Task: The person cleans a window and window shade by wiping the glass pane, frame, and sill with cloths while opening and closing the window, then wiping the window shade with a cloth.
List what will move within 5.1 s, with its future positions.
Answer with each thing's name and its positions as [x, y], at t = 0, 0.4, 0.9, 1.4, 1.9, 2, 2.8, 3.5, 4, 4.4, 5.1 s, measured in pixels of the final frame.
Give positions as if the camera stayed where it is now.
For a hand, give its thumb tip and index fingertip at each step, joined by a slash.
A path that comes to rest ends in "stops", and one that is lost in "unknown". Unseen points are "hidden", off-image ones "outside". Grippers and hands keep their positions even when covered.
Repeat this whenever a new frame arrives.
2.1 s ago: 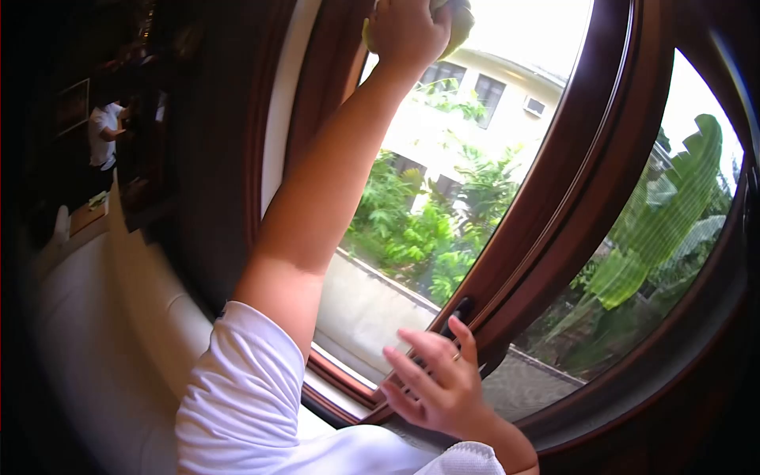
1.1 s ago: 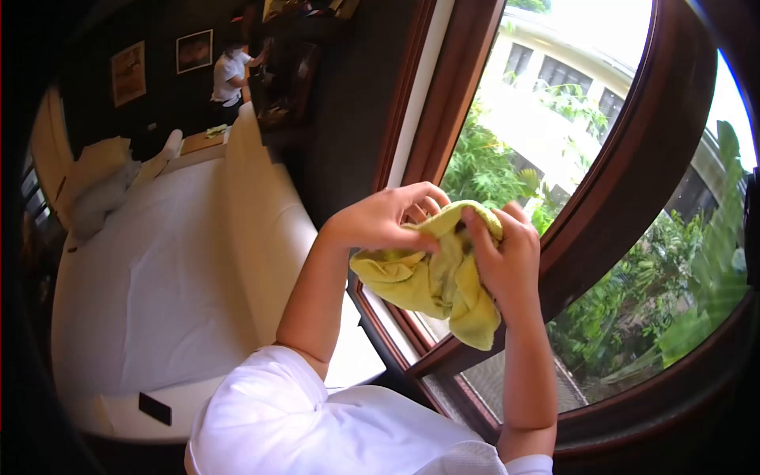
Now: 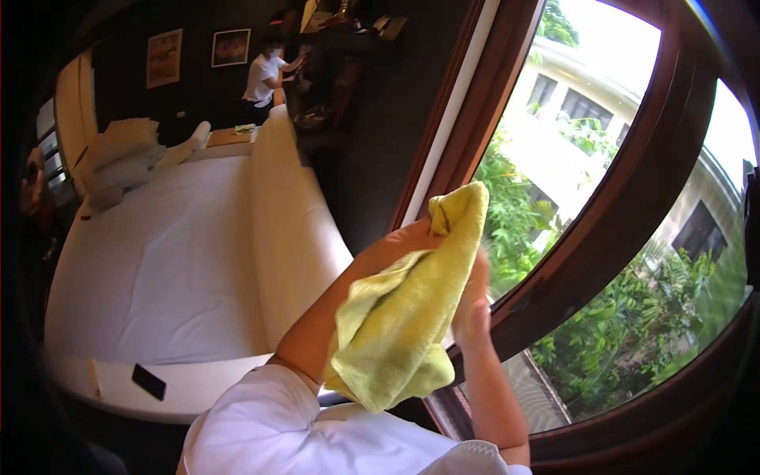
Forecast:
yellow-green cloth: [407, 309] [418, 241] [565, 106] [546, 155] [538, 157] [503, 211] [451, 273] [503, 255] [376, 346] [435, 384] [470, 376]
wood-framed casement window with black handle: [552, 160] [552, 160] [552, 160] [552, 160] [552, 160] [552, 160] [552, 160] [552, 160] [552, 160] [552, 160] [533, 185]
left hand: [440, 237]/[456, 223] [403, 196]/[414, 198] [455, 121]/[444, 90] [439, 119]/[447, 103] [436, 120]/[446, 106] [436, 121]/[446, 106] [423, 163]/[436, 151] [424, 162]/[437, 154] [424, 164]/[436, 154] [511, 276]/[513, 293] [524, 274]/[518, 300]
right hand: [482, 303]/[471, 238] [462, 244]/[468, 223] [587, 77]/[611, 52] [498, 140]/[497, 125] [509, 142]/[516, 126] [475, 195]/[482, 187] [435, 262]/[439, 259] [512, 251]/[528, 246] [386, 351]/[387, 341] [451, 388]/[449, 377] [492, 386]/[486, 372]

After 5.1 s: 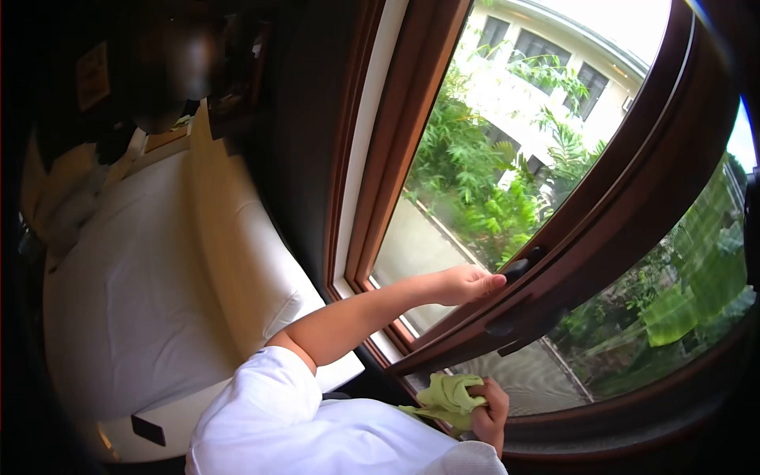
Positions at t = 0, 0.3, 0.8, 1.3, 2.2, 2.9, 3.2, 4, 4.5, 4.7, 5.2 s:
yellow-green cloth: [450, 400] [473, 411] [493, 436] [475, 389] [455, 411] [466, 418] [504, 391] [433, 312] [444, 363] [456, 361] [456, 363]
wood-framed casement window with black handle: [508, 148] [506, 152] [490, 150] [499, 154] [508, 142] [510, 134] [527, 116] stops
left hand: [506, 276]/[499, 302] [504, 281]/[483, 299] [506, 254]/[466, 245] [530, 223]/[513, 224] [533, 225]/[516, 230] [534, 234]/[525, 229] [526, 272]/[537, 228] [445, 279]/[465, 263] [466, 285]/[504, 277] [463, 331]/[508, 283] [510, 254]/[524, 245]
right hand: [477, 408]/[469, 394] [496, 427]/[495, 411] [517, 445]/[526, 429] [492, 400]/[501, 396] [476, 428]/[479, 413] [490, 428]/[491, 422] [517, 400]/[537, 393] [402, 363]/[462, 314] [443, 373]/[461, 338] [454, 373]/[479, 343] [461, 376]/[475, 350]

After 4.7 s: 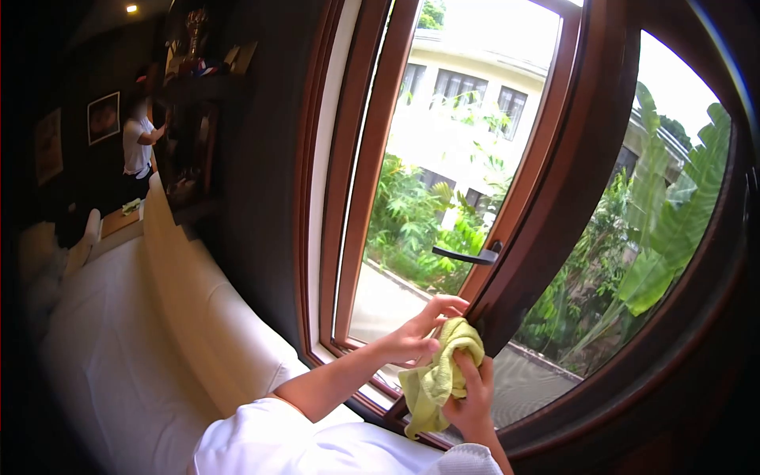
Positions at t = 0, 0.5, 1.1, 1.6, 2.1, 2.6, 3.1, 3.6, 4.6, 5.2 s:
yellow-green cloth: [442, 373] [443, 376] [445, 397] [427, 386] [410, 368] [411, 365] [409, 367] [411, 368] [413, 373] [412, 374]
wood-framed casement window with black handle: [442, 169] [442, 169] [434, 189] [429, 186] [421, 183] [421, 174] [423, 187] [439, 180] [441, 182] [438, 190]
left hand: [437, 342]/[464, 301] [458, 278]/[469, 268] [490, 255]/[483, 248] [490, 258]/[478, 258] [491, 257]/[478, 257] [496, 251]/[481, 252] [494, 264]/[486, 250] [501, 255]/[491, 247] stops
right hand: [444, 385]/[455, 353] [451, 387]/[454, 360] [438, 408]/[462, 384] [419, 403]/[436, 381] [414, 387]/[408, 373] [414, 386]/[405, 371] [417, 385]/[405, 370] [415, 388]/[407, 377] stops

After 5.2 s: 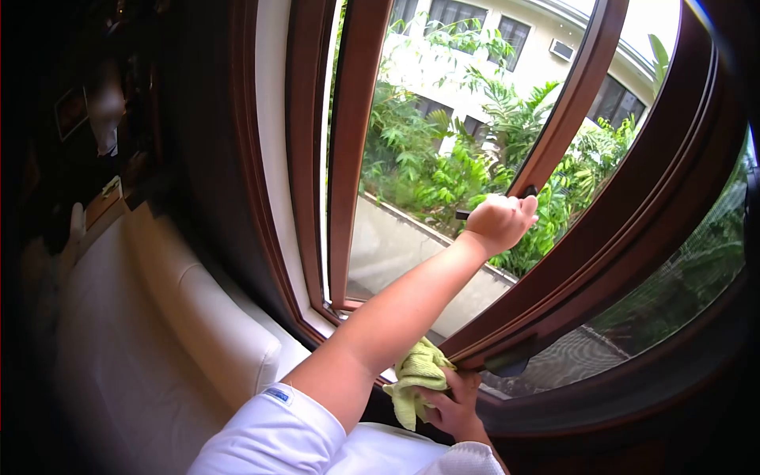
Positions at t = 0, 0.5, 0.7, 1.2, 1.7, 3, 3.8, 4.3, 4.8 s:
yellow-green cloth: [418, 379] [418, 378] [417, 377] [418, 378] [418, 377] [429, 410] [444, 407] [442, 400] [438, 407]
wood-framed casement window with black handle: [454, 125] [455, 129] [454, 130] [455, 126] [454, 124] [445, 133] [441, 90] stops
left hand: [533, 218]/[520, 209] [533, 219]/[520, 210] [533, 219]/[521, 211] [534, 219]/[520, 210] [534, 217]/[521, 208] [484, 223]/[477, 217] [477, 274]/[471, 268] [453, 374]/[471, 342] [445, 390]/[445, 373]
right hand: [422, 401]/[415, 391] [421, 397]/[414, 389] [422, 398]/[414, 389] [424, 400]/[413, 389] [421, 401]/[414, 390] [432, 425]/[437, 413] [456, 424]/[477, 406] [463, 400]/[486, 386] [470, 412]/[495, 380]

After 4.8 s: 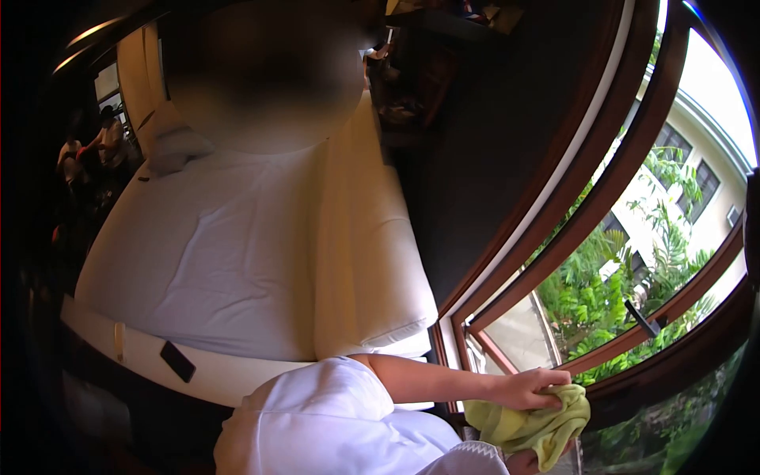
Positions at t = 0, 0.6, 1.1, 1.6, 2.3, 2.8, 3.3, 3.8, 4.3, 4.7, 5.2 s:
yellow-green cloth: [534, 424] [532, 407] [488, 416] [510, 425] [534, 438] [500, 439] outside outside outside outside outside
wood-framed casement window with black handle: [635, 223] [635, 223] [635, 223] [635, 223] [635, 223] [635, 223] [651, 234] [644, 236] [646, 243] [647, 240] [649, 247]
left hand: [557, 408]/[562, 399] [506, 415]/[537, 384] [514, 419]/[536, 395] [558, 410]/[560, 412] [535, 455]/[566, 433] [536, 455]/[543, 449] [652, 325]/[660, 302] [645, 335]/[643, 324] [646, 338]/[639, 329] [653, 332]/[636, 335] [639, 336]/[624, 342]
right hand: [550, 439]/[575, 429] [561, 424]/[568, 414] [543, 434]/[550, 413] [504, 474]/[514, 473] [535, 460]/[543, 445] [511, 457]/[533, 442] outside outside outside outside outside

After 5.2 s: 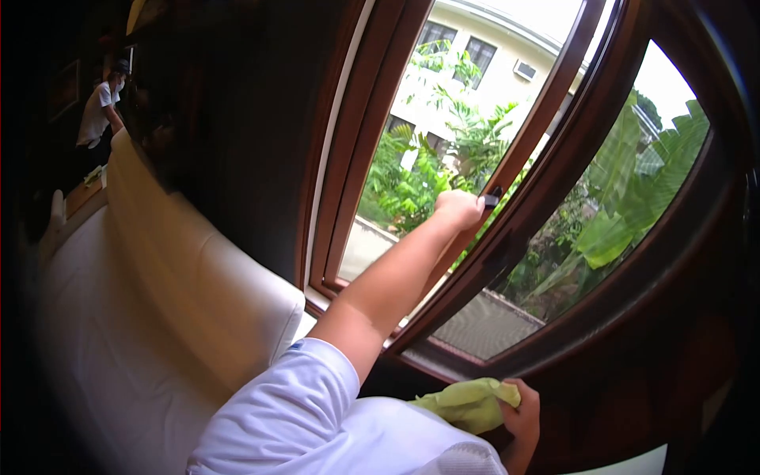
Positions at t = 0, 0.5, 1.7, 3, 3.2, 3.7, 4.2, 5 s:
yellow-green cloth: [469, 403] [450, 398] [449, 292] [387, 347] [362, 344] [346, 374] stops
wood-framed casement window with black handle: [449, 131] [444, 158] [418, 208] stops
left hand: [482, 199]/[471, 210] [473, 224]/[473, 238] [467, 289]/[459, 263] [383, 345]/[380, 351] [359, 357]/[356, 355] [339, 387]/[337, 376] [340, 381]/[340, 374] [341, 378]/[340, 375]
right hand: [498, 399]/[501, 385] [481, 392]/[482, 383] [490, 266]/[507, 257] [391, 338]/[397, 327] [372, 320]/[369, 317] [360, 327]/[363, 328] stops

